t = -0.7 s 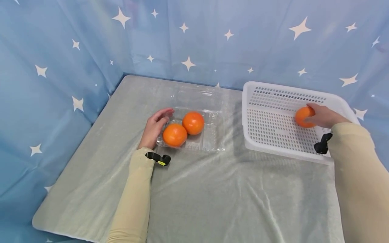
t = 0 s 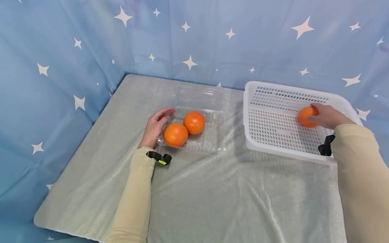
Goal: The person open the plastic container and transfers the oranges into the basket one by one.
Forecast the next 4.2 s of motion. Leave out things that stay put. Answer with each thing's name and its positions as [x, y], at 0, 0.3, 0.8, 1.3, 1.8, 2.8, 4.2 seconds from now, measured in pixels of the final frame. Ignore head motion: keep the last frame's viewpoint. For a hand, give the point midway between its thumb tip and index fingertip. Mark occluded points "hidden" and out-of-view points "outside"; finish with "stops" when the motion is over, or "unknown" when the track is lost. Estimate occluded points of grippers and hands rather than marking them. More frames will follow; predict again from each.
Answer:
right hand: [312, 112] [313, 112] [317, 108] [316, 103] [310, 91] [280, 89] [225, 111]

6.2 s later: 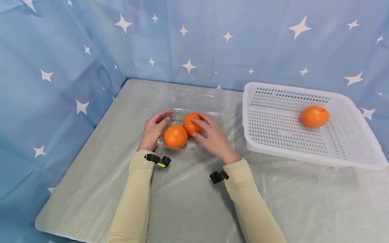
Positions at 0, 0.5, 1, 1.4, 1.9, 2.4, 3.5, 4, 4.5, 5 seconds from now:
orange: [193, 124] [194, 124] [196, 126] [196, 127] [197, 127] [198, 128] stops

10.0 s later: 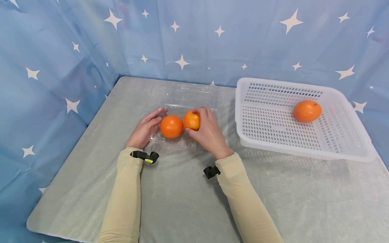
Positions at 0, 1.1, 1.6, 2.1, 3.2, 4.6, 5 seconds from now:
orange: [193, 121] [193, 119] [197, 117] [198, 115] [204, 111] [208, 109] [208, 109]
right hand: [194, 121] [195, 120] [198, 117] [201, 115] [206, 112] [212, 110] [211, 110]

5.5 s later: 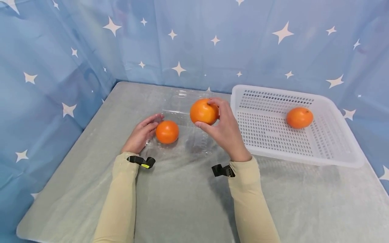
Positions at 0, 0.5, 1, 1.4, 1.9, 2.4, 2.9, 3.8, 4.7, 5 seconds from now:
orange: [204, 113] [206, 114] [211, 111] [213, 113] [213, 112] [217, 109] [224, 107] [236, 97] [247, 92] [247, 92]
right hand: [207, 114] [210, 114] [214, 112] [216, 114] [216, 115] [220, 110] [227, 108] [238, 96] [246, 89] [246, 90]

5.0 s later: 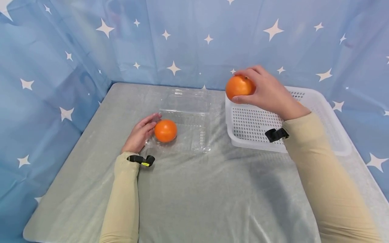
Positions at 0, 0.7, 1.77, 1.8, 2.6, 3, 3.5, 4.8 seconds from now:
orange: [240, 89] [247, 87] [253, 93] [253, 93] [263, 106] [267, 107] [271, 114] [277, 120]
right hand: [239, 88] [246, 86] [253, 92] [253, 92] [261, 102] [265, 106] [269, 112] [274, 118]

